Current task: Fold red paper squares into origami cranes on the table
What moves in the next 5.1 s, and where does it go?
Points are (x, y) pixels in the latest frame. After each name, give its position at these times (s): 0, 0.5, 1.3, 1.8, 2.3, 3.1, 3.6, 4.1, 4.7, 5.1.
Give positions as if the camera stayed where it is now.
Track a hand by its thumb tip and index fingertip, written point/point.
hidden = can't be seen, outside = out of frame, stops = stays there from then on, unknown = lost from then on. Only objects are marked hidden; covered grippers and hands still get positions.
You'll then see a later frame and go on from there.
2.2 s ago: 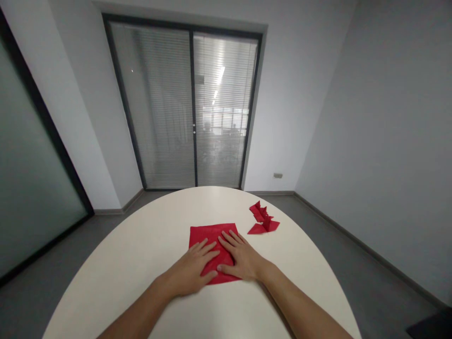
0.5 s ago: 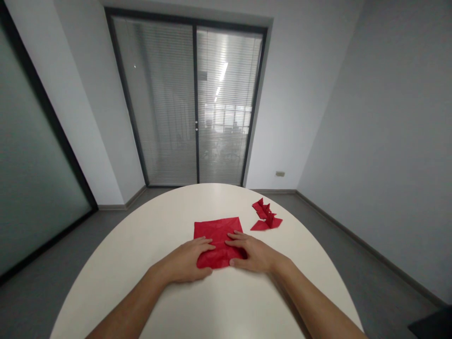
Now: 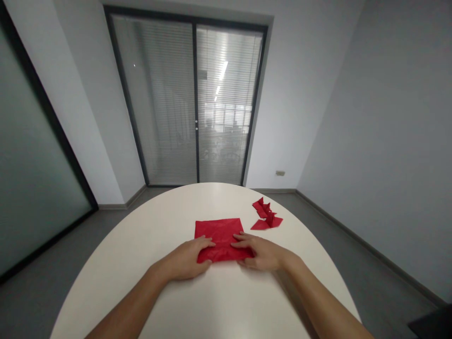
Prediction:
left hand: (210, 262)/(216, 244) (210, 249)/(215, 240) (205, 240)/(204, 217) (216, 255)/(218, 236) (218, 254)/(216, 237) (215, 252)/(214, 239) (209, 250)/(215, 243) (215, 258)/(221, 243) (217, 268)/(220, 251) (216, 254)/(218, 249)
right hand: (241, 265)/(230, 244) (243, 235)/(252, 249) (237, 234)/(238, 226) (222, 248)/(218, 229) (220, 252)/(224, 232) (225, 253)/(225, 231) (227, 254)/(220, 243) (226, 271)/(219, 252) (225, 268)/(223, 254) (228, 255)/(225, 248)

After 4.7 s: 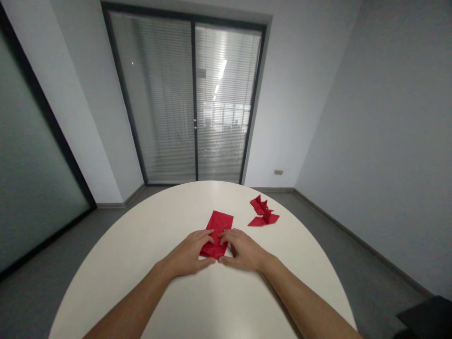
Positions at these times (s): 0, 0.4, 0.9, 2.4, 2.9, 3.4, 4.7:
red square origami paper: (217, 236) (221, 231) (220, 233) (221, 229) (221, 232) (223, 235) (216, 246)
left hand: (213, 260)/(216, 244) (212, 247)/(215, 243) (204, 238)/(208, 230) (216, 247)/(215, 234) (214, 247)/(216, 235) (213, 240)/(218, 238) (206, 237)/(209, 234)
right hand: (221, 260)/(219, 247) (224, 247)/(221, 242) (228, 239)/(223, 231) (219, 253)/(213, 241) (225, 246)/(222, 246) (224, 243)/(222, 230) (222, 244)/(216, 236)

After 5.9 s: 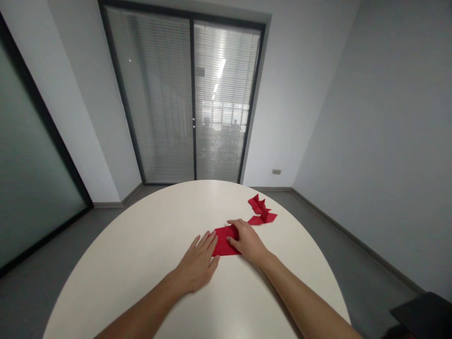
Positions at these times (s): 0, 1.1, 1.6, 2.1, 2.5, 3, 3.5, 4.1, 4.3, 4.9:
red square origami paper: (222, 241) (215, 241) (215, 242) (213, 245) (214, 244) (213, 243) (216, 240) (217, 240) (218, 240) (209, 245)
left hand: (219, 257)/(218, 238) (211, 257)/(217, 235) (213, 253)/(216, 235) (211, 253)/(214, 234) (212, 256)/(214, 234) (211, 251)/(212, 234) (213, 245)/(219, 239) (210, 243)/(216, 240) (207, 238)/(215, 235) (200, 230)/(204, 226)
right hand: (230, 237)/(227, 223) (221, 253)/(213, 251) (215, 255)/(215, 234) (215, 259)/(213, 236) (213, 265)/(218, 238) (218, 256)/(212, 241) (222, 246)/(215, 245) (224, 244)/(221, 238) (229, 241)/(223, 230) (223, 247)/(213, 229)

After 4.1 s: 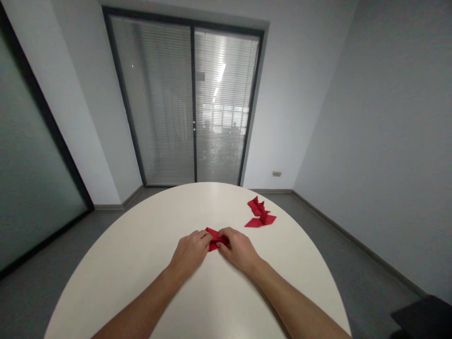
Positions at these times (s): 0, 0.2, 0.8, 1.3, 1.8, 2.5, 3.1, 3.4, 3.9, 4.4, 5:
red square origami paper: (215, 240) (215, 240) (206, 245) (205, 245) (213, 246) (215, 245) (217, 246) (216, 245) (213, 242) stops
left hand: (208, 243)/(214, 240) (204, 238)/(212, 235) (198, 230)/(202, 227) (194, 229)/(198, 228) (208, 246)/(216, 234) (207, 248)/(210, 232) (212, 257)/(218, 239) (209, 252)/(213, 237) (213, 256)/(216, 244) (209, 254)/(211, 248) (206, 246)/(208, 249)
right hand: (221, 244)/(218, 238) (225, 241)/(220, 230) (220, 246)/(211, 229) (216, 255)/(204, 237) (219, 251)/(210, 247) (216, 254)/(215, 232) (222, 256)/(218, 232) (220, 264)/(215, 235) (223, 259)/(216, 244) (224, 250)/(222, 255) (224, 244)/(221, 240)

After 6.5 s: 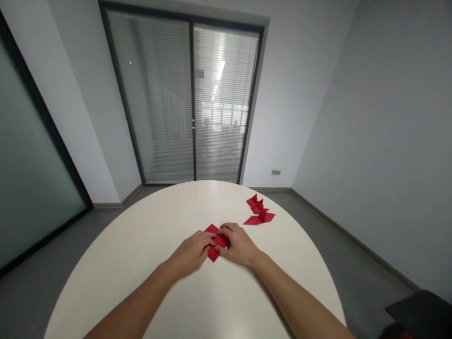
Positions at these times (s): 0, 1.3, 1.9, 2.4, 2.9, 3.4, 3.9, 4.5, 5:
red square origami paper: (215, 242) (214, 240) (213, 238) (213, 238) (213, 240) (213, 240) (211, 239) (212, 232) (212, 231)
left hand: (208, 247)/(219, 245) (212, 251)/(217, 241) (212, 252)/(216, 241) (210, 253)/(214, 243) (208, 241)/(211, 241) (205, 242)/(212, 231) (205, 239)/(212, 235) (211, 251)/(214, 235) (212, 246)/(215, 232)
right hand: (217, 248)/(217, 235) (220, 255)/(215, 247) (223, 248)/(217, 245) (225, 243)/(218, 243) (222, 243)/(222, 248) (225, 241)/(221, 241) (218, 249)/(210, 245) (217, 255)/(212, 237) (216, 258)/(211, 239)

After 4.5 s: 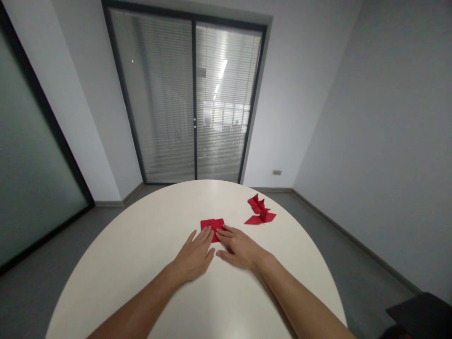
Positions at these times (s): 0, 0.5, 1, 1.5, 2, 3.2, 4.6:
red square origami paper: (213, 231) (213, 230) (214, 232) (216, 234) (221, 241) stops
left hand: (212, 250)/(215, 235) (213, 245)/(216, 232) (213, 248)/(216, 236) (213, 250)/(219, 238) (216, 259)/(227, 245) (215, 243)/(218, 230) (208, 242)/(213, 240)
right hand: (218, 255)/(213, 236) (217, 257)/(212, 238) (222, 254)/(231, 257) (222, 255)/(227, 255) (227, 241)/(218, 232) (233, 243)/(221, 233) (231, 236)/(228, 236)

